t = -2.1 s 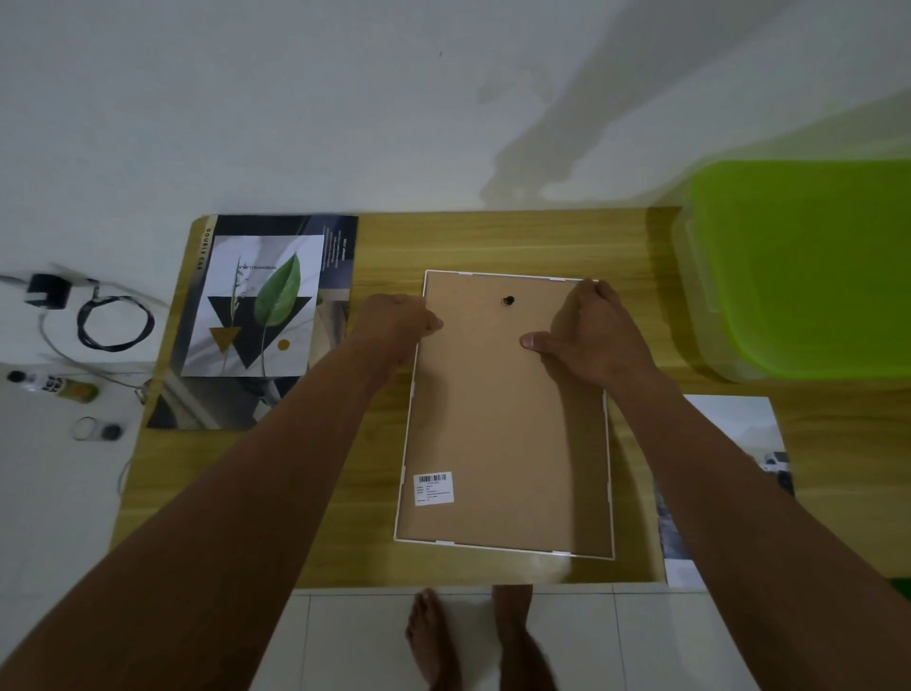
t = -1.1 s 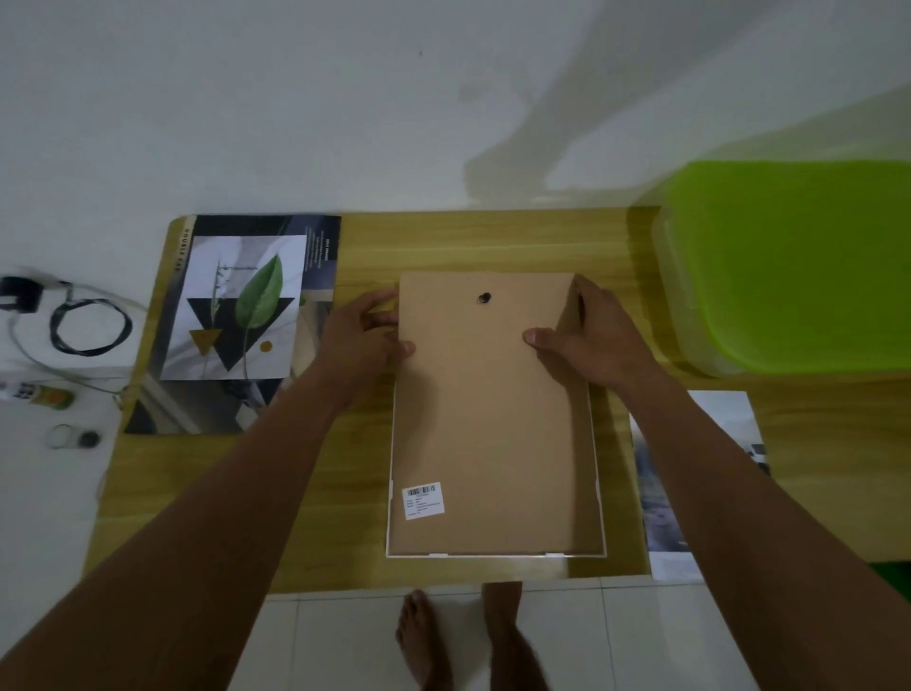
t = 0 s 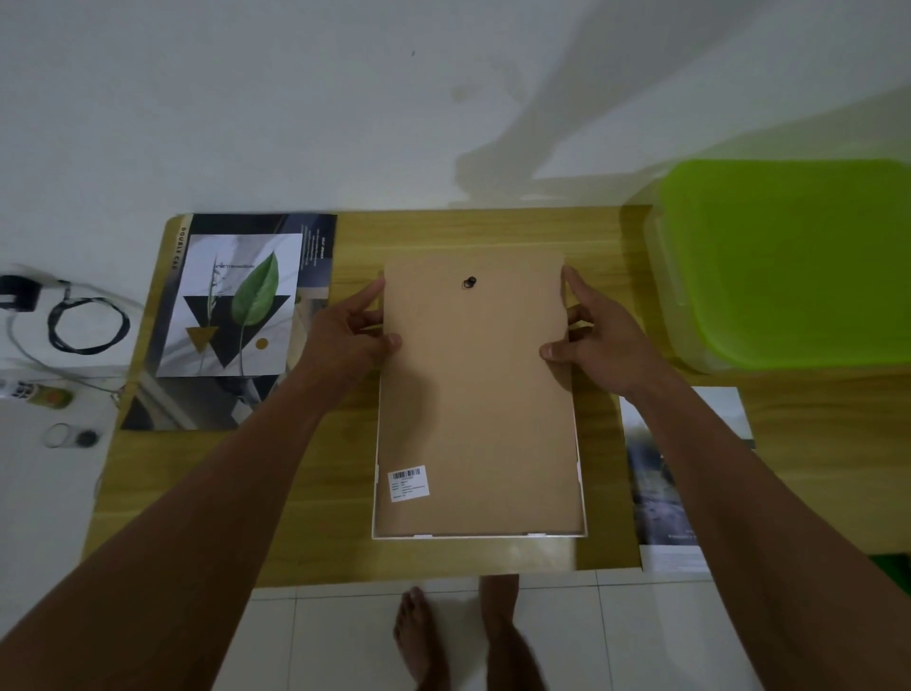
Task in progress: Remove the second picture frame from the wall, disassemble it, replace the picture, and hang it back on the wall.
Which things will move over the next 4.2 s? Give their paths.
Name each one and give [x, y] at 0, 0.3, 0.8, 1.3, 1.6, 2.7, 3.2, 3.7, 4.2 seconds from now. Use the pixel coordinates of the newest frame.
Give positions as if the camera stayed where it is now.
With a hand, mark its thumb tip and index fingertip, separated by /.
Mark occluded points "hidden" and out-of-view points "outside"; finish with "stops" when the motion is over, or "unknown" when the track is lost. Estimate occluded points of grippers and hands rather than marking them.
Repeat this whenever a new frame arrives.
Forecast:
brown backing board: [477, 388] [471, 388] [475, 386] [470, 378] [479, 378] [486, 381] [545, 384] [807, 318] [818, 283]
white picture frame: [477, 399] [471, 399] [474, 397] [469, 394] [477, 391] hidden [468, 382] stops
left hand: [399, 345]/[381, 282] [397, 356]/[382, 286] [395, 364]/[384, 278] [385, 353]/[374, 291] [389, 353]/[382, 292] [389, 386]/[389, 302] [430, 373]/[424, 262] [705, 315]/[685, 225] [731, 277]/[700, 231]
right hand: [542, 352]/[565, 268] [541, 371]/[559, 288] [546, 365]/[563, 289] [543, 380]/[557, 307] [555, 380]/[568, 306] [554, 401]/[582, 320] [633, 399]/[667, 308] [875, 325]/[908, 263] [882, 300]/[898, 289]

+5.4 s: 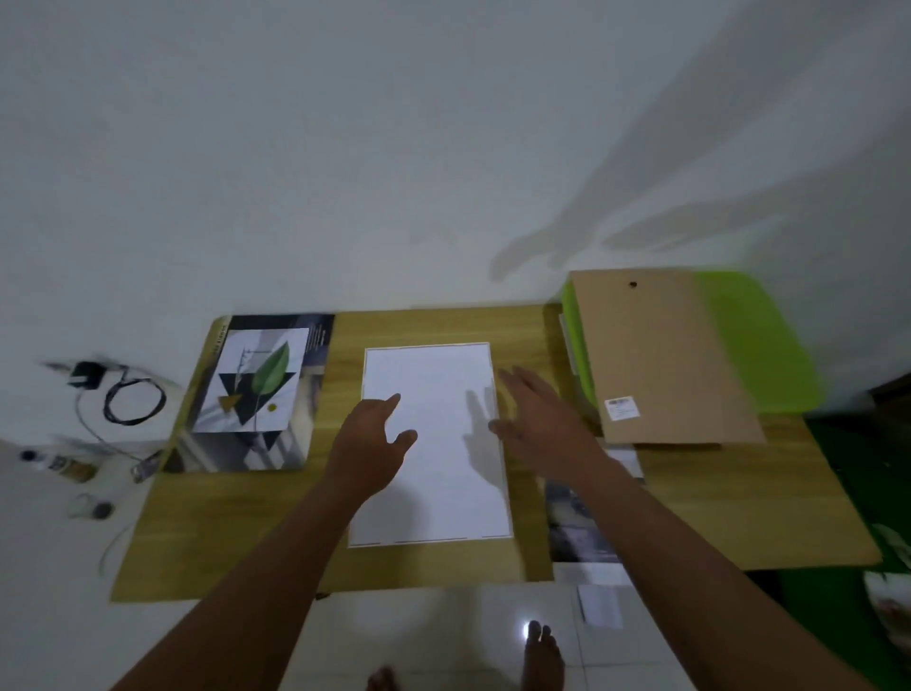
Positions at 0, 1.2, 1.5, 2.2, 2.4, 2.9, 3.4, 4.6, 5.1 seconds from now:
white Document Frame A4 sheet: [430, 439] [430, 439] [430, 439] [430, 439] [423, 431] [418, 431] [430, 430] [421, 440] [410, 434]
left hand: [413, 435]/[393, 397] [379, 474]/[342, 432] [373, 471]/[341, 437] [373, 469]/[341, 434] [381, 474]/[341, 432] [385, 474]/[337, 431] [375, 460]/[337, 431] [344, 432]/[342, 425] [322, 431]/[327, 396]
right hand: [492, 418]/[501, 364] [444, 472]/[454, 421] [436, 480]/[453, 435] [421, 485]/[454, 430] [416, 487]/[456, 425] [446, 448]/[472, 401] [468, 441]/[479, 395] [461, 464]/[476, 411] [449, 461]/[481, 402]

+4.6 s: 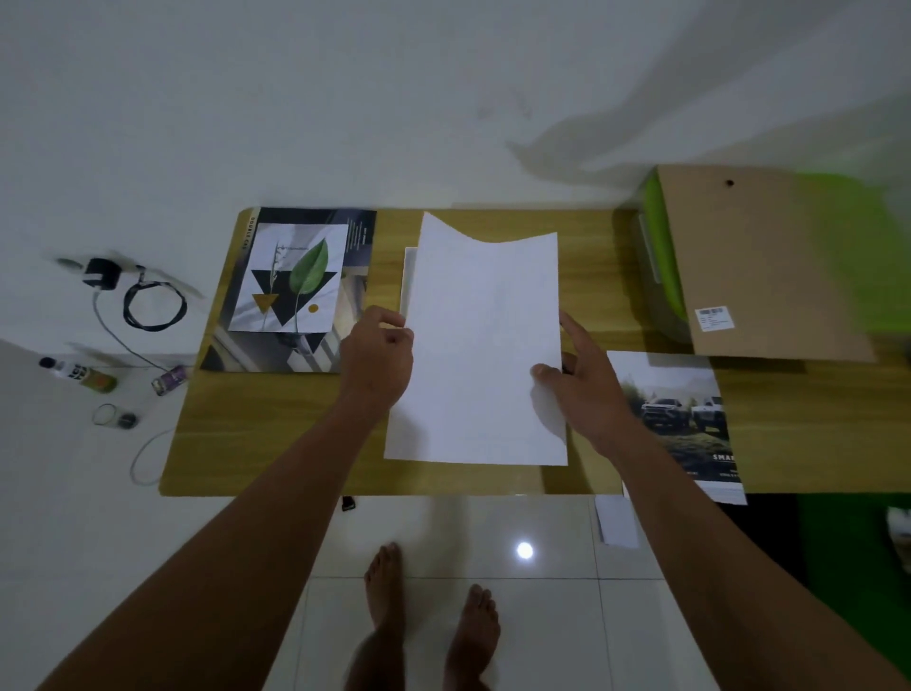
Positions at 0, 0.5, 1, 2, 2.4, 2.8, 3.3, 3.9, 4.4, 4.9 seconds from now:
white Document Frame A4 sheet: [481, 348] [481, 335] [491, 351] [587, 468] [675, 525] [681, 484] [674, 453] stops
left hand: [404, 331]/[401, 323] [397, 317]/[402, 278] [405, 334]/[411, 286] [524, 471]/[486, 409] [619, 519]/[599, 456] [636, 476]/[617, 427] [656, 465]/[624, 413] [664, 467]/[627, 406] [644, 444]/[601, 383] [369, 354]/[338, 316]
right hand: [535, 370]/[552, 314] [535, 360]/[574, 296] [541, 370]/[597, 300] [689, 528]/[717, 437] [781, 583]/[798, 516] [775, 526]/[772, 482] [743, 482]/[761, 424] [741, 483]/[751, 421] [727, 467]/[732, 400] [468, 375]/[472, 312]

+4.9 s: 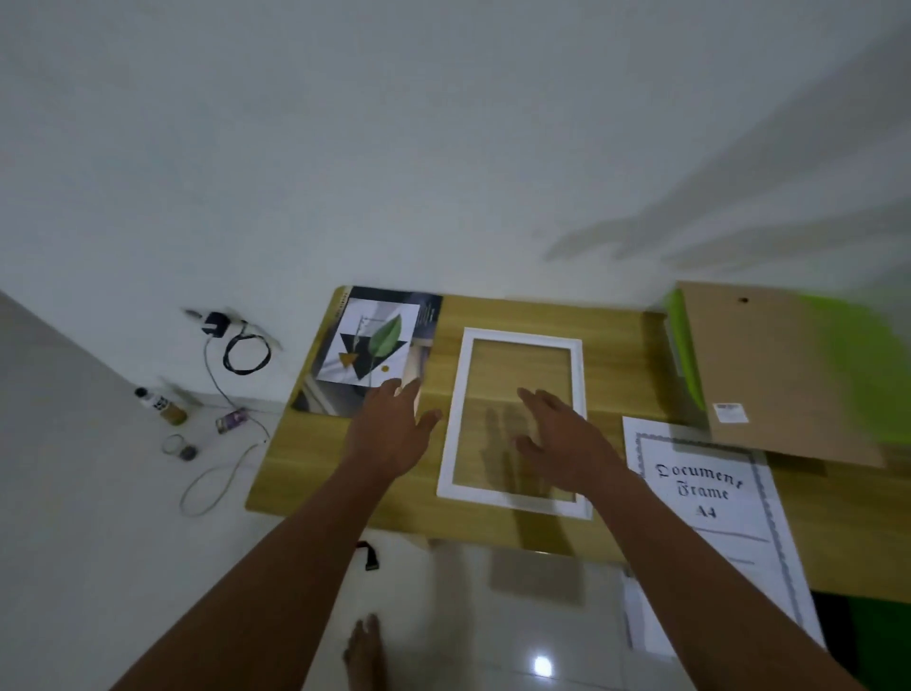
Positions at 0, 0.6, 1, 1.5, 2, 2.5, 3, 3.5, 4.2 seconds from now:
Hilux car poster: [344, 393] [344, 393] [366, 391] [368, 397] [364, 420] [350, 458] [352, 473] [355, 472] [343, 454]
left hand: [437, 409]/[414, 377] [354, 365]/[368, 339] [358, 365]/[369, 337] [359, 362]/[370, 336] [362, 359]/[371, 332] [369, 359]/[376, 329] [370, 356]/[378, 327] [322, 417]/[312, 388] [302, 451]/[281, 434]
right hand: [514, 434]/[521, 384] [373, 390]/[396, 358] [371, 407]/[405, 362] [378, 445]/[392, 414] [357, 465]/[391, 416] [347, 478]/[381, 431] [349, 497]/[380, 445] [349, 499]/[393, 444] [361, 481]/[372, 457]

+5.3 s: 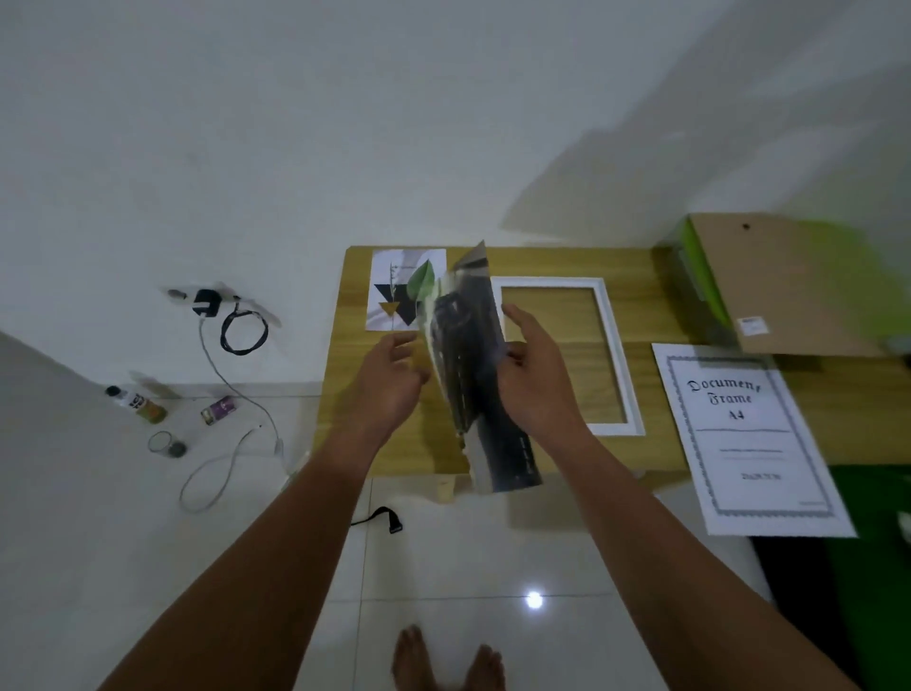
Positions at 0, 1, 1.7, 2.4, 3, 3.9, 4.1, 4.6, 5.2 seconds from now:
Hilux car poster: [474, 370] [568, 363] [557, 354] [557, 350] [561, 348] [559, 351] [557, 351] [557, 344] [557, 344]
left hand: [428, 372]/[423, 340] [520, 356]/[504, 330] [542, 366]/[525, 321] [553, 370]/[523, 324] [560, 401]/[532, 336] [554, 390]/[526, 331] [554, 390]/[526, 332] [549, 387]/[523, 334] [716, 298]/[706, 270]
right hand: [505, 360]/[500, 304] [615, 350]/[615, 331] [583, 363]/[589, 331] [579, 368]/[586, 331] [582, 390]/[588, 340] [583, 374]/[590, 324] [582, 373]/[591, 324] [587, 365]/[595, 326] [766, 311]/[778, 282]

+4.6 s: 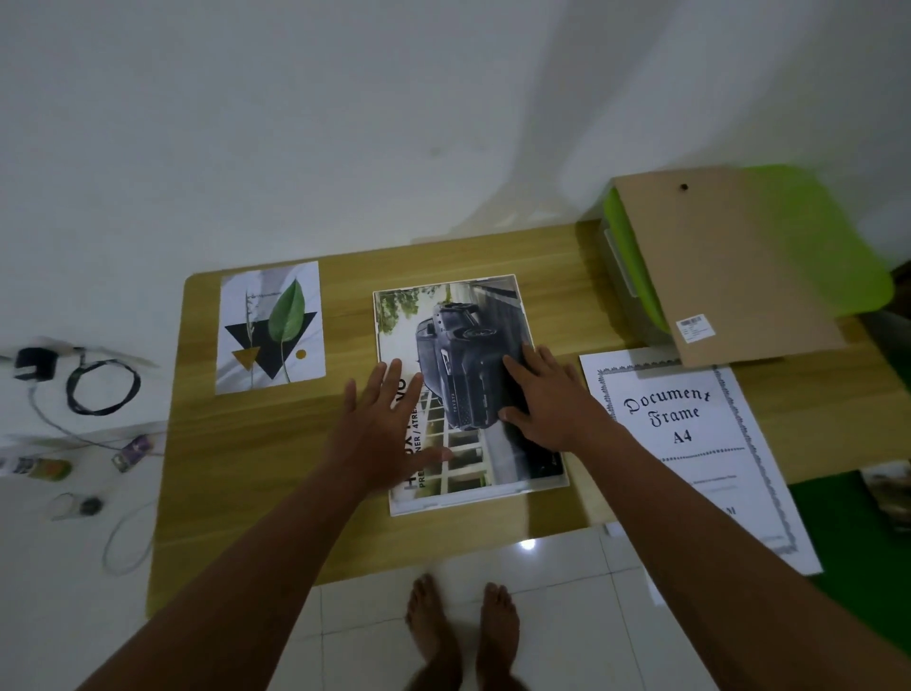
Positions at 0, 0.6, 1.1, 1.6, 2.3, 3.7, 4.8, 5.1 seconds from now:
brown backing board: [719, 262] [719, 262] [715, 268] [716, 268] [545, 321] [461, 392] [456, 389] [457, 381]
left hand: [448, 449]/[417, 374] [644, 314]/[631, 271] [694, 290]/[655, 245] [693, 300]/[647, 250] [491, 380]/[456, 303] [417, 421]/[387, 381] [424, 408]/[378, 363] [425, 402]/[377, 363]
right hand: [498, 405]/[507, 348] [708, 317]/[721, 274] [786, 300]/[803, 270] [782, 306]/[798, 253] [617, 353]/[641, 295] [518, 409]/[526, 381] [483, 390]/[493, 329] [484, 401]/[496, 351]

